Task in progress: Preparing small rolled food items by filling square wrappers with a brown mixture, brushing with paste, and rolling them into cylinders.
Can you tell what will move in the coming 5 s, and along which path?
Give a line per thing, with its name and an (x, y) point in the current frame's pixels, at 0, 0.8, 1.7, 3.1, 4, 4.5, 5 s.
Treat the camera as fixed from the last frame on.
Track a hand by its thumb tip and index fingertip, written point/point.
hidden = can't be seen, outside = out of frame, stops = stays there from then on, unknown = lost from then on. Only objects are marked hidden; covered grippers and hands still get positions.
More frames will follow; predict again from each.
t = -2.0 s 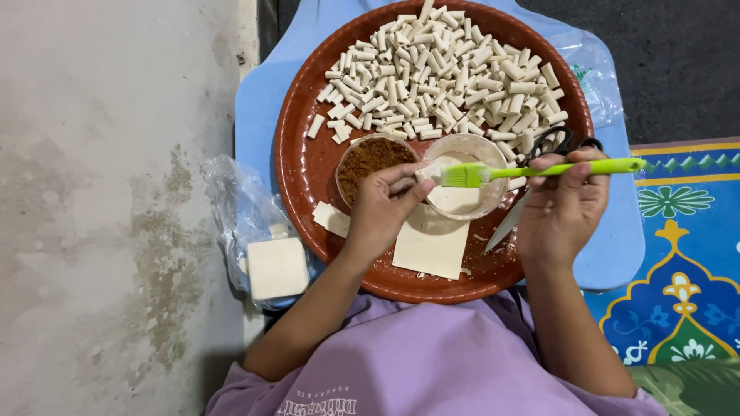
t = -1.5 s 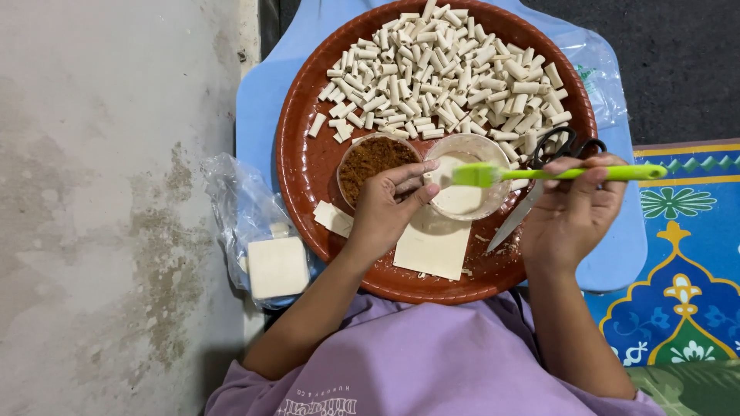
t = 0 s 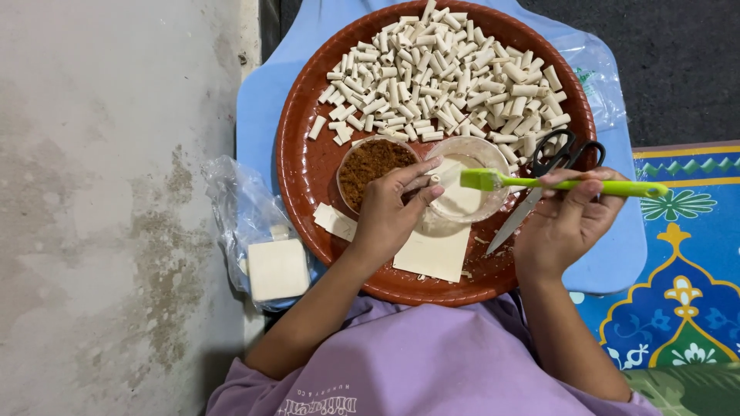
green silicone brush: (562, 184) (559, 193) (519, 175) stops
left hand: (441, 195)/(437, 161) (445, 195)/(447, 165) (438, 184)/(430, 172) (440, 192)/(436, 188) (440, 194)/(437, 188) (443, 194)/(431, 198) (450, 192)/(441, 193)
right hand: (598, 186)/(595, 178) (583, 196)/(586, 190) (466, 198)/(490, 190) (449, 184)/(470, 171) (448, 184)/(471, 170) (439, 192)/(444, 178) (449, 188)/(465, 163)

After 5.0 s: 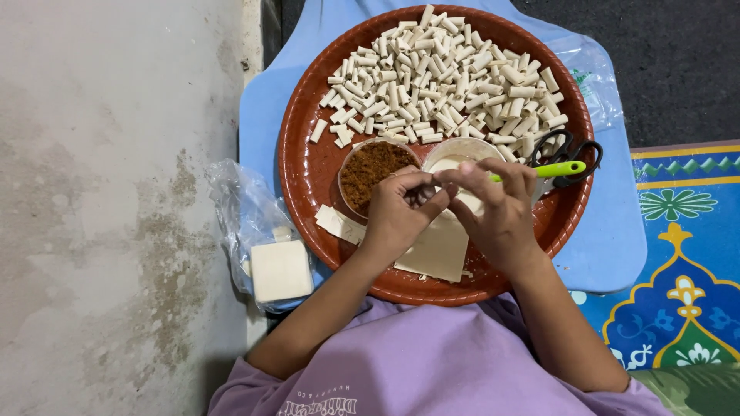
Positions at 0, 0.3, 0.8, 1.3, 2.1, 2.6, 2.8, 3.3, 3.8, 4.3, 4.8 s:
small filled wrapper roll: (444, 186) (447, 185) (449, 185) (452, 184) (457, 184) (457, 183) (457, 183) (460, 181) (451, 183) (458, 180) hidden
left hand: (449, 192)/(441, 193) (455, 189)/(451, 193) (457, 187)/(458, 178) (458, 188)/(460, 178) (467, 188)/(460, 176) (468, 190)/(462, 175) (468, 188)/(461, 176) (461, 190)/(459, 178) (448, 185)/(448, 176) (449, 183)/(442, 177) (451, 191)/(436, 186)
right hand: (448, 188)/(464, 163) (449, 184)/(493, 150) (451, 181)/(493, 156) (449, 183)/(472, 169) (466, 179)/(492, 174) (461, 179)/(485, 175) (460, 179)/(481, 175) (469, 177)/(494, 168) (467, 186)/(508, 160) (467, 184)/(524, 154) (522, 136)/(601, 83)

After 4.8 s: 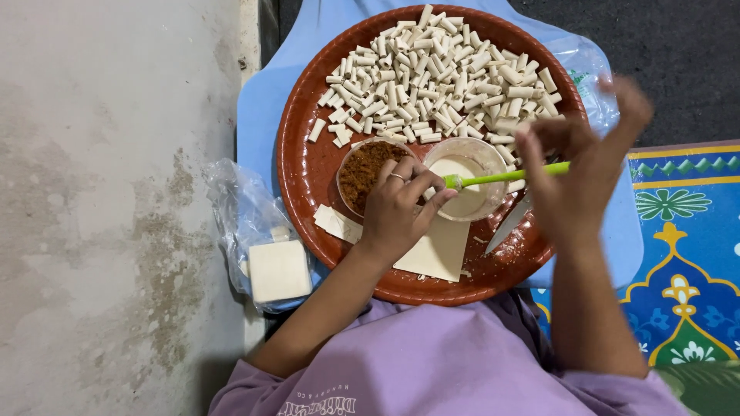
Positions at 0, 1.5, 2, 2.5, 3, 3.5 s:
left hand: (453, 192)/(437, 187) (427, 198)/(430, 188) (406, 253)/(406, 235) (409, 258)/(412, 226) (413, 250)/(419, 226) (416, 248)/(417, 230)
right hand: (523, 137)/(602, 84) (469, 262)/(463, 231) (463, 249)/(463, 211) (466, 240)/(462, 228) (472, 243)/(466, 234) (463, 244)/(465, 234)

